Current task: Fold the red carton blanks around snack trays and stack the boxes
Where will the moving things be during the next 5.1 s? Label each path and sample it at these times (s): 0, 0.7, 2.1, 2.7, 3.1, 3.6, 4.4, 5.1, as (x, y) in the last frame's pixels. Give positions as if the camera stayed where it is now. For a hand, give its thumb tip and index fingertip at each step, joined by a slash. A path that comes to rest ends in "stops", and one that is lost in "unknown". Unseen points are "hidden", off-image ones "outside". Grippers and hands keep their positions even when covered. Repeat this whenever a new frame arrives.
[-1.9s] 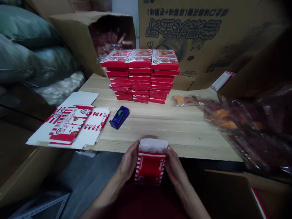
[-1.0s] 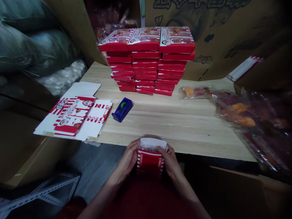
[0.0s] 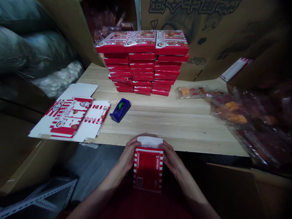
red and white snack carton: (149, 165) (148, 165) (148, 165) (148, 167) (148, 169) (159, 139) (152, 124) (154, 123)
left hand: (144, 143)/(146, 136) (138, 146)/(145, 142) (146, 142)/(150, 142) (140, 149)/(149, 143) (141, 150)/(146, 145) (112, 115)/(111, 112) (112, 117)/(111, 120) (155, 118)/(143, 103)
right hand: (159, 144)/(157, 142) (162, 149)/(156, 146) (153, 143)/(151, 142) (156, 151)/(150, 143) (155, 150)/(150, 146) (171, 130)/(168, 126) (162, 123)/(156, 118) (160, 123)/(156, 118)

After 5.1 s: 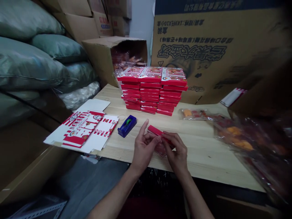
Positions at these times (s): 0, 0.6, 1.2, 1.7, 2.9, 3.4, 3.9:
red and white snack carton: (158, 140) (157, 140) (157, 160) (188, 90) (135, 72) (134, 70) (134, 70)
red and white snack carton: (84, 128) (84, 128) (84, 128) (84, 128) (83, 130) (99, 124) (147, 155)
left hand: (160, 135)/(150, 121) (156, 138)/(153, 129) (146, 174)/(147, 162) (129, 149)/(130, 140) (92, 131)/(86, 128) (83, 132)/(87, 131) (136, 140)/(136, 131)
right hand: (164, 140)/(161, 136) (164, 143)/(159, 135) (168, 175)/(168, 167) (193, 110)/(194, 101) (139, 72)/(142, 68) (139, 139)/(137, 133) (154, 156)/(151, 151)

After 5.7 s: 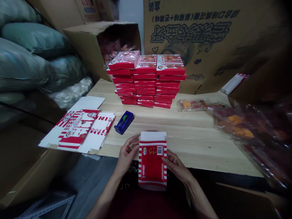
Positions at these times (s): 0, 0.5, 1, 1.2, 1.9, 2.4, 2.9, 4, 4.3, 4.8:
red and white snack carton: (153, 161) (151, 168) (152, 168) (150, 178) (149, 173) (148, 175) (148, 177) (148, 177) (148, 178) (149, 182)
left hand: (140, 146)/(139, 137) (140, 149)/(141, 148) (141, 144)/(142, 143) (140, 150)/(142, 152) (140, 147)/(136, 145) (138, 145)/(136, 143) (141, 147)/(144, 143) (144, 147)/(147, 149) (143, 147)/(145, 153) (145, 154)/(149, 154)
right hand: (163, 158)/(158, 151) (160, 166)/(155, 156) (165, 147)/(161, 141) (162, 153)/(158, 151) (160, 146)/(162, 144) (159, 147)/(160, 143) (158, 148)/(157, 145) (154, 148)/(151, 148) (153, 148)/(150, 149) (155, 155)/(153, 154)

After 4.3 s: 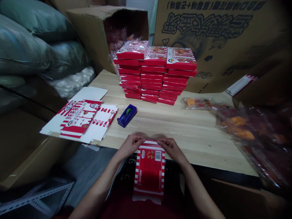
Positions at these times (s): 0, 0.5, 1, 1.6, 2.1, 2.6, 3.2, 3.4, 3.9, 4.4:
red and white snack carton: (150, 170) (151, 173) (151, 171) (151, 177) (152, 174) (159, 166) (158, 165) (156, 161) (166, 136) (166, 135)
left hand: (146, 141)/(147, 146) (148, 147)/(152, 148) (149, 145)/(152, 147) (145, 155)/(153, 147) (147, 152)/(152, 149) (126, 122)/(127, 120) (124, 115)/(121, 119) (121, 119)/(119, 123) (137, 126)/(137, 126) (162, 134)/(147, 119)
right hand: (157, 142)/(153, 143) (158, 149)/(156, 147) (158, 147)/(155, 147) (161, 155)/(157, 150) (162, 155)/(159, 151) (169, 145)/(165, 141) (169, 143)/(165, 139) (168, 140)/(165, 136) (173, 139)/(171, 135) (170, 147)/(166, 143)

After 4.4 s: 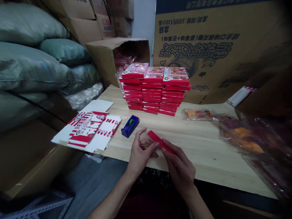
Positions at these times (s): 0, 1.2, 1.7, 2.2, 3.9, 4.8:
clear-wrapped snack tray: (199, 114) (200, 113) (197, 122) (160, 165) (125, 152) (127, 148)
left hand: (159, 143)/(147, 129) (152, 136)/(154, 133) (150, 134)/(151, 128) (151, 161)/(155, 150) (123, 152)/(121, 153) (120, 145)/(123, 140)
right hand: (167, 156)/(161, 150) (195, 116)/(195, 117) (202, 126)/(200, 127) (172, 158)/(165, 157) (156, 161)/(146, 137) (158, 161)/(148, 136)

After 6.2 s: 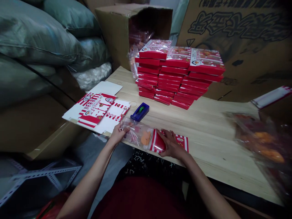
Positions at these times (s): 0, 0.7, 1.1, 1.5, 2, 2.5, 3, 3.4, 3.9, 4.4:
red and white snack carton: (168, 143) (172, 145) (171, 145) (172, 145) (163, 138) (171, 136) (175, 139) (175, 139) (173, 152) (162, 171)
clear-wrapped snack tray: (138, 134) (143, 139) (145, 140) (149, 140) (152, 133) (171, 132) (175, 139) (175, 138) (173, 143) (164, 157)
left hand: (132, 127)/(131, 124) (139, 132)/(138, 130) (140, 136)/(139, 134) (144, 136)/(140, 129) (150, 133)/(155, 125) (169, 141)/(171, 132) (167, 134)/(173, 131) (157, 132)/(166, 127) (161, 135)/(166, 134) (157, 153)/(159, 150)
right hand: (162, 154)/(157, 130) (163, 156)/(156, 132) (160, 155)/(157, 132) (162, 155)/(158, 130) (151, 147)/(159, 123) (165, 143)/(201, 128) (185, 139)/(183, 136) (184, 138)/(185, 139) (200, 143)/(188, 137) (174, 160)/(177, 157)

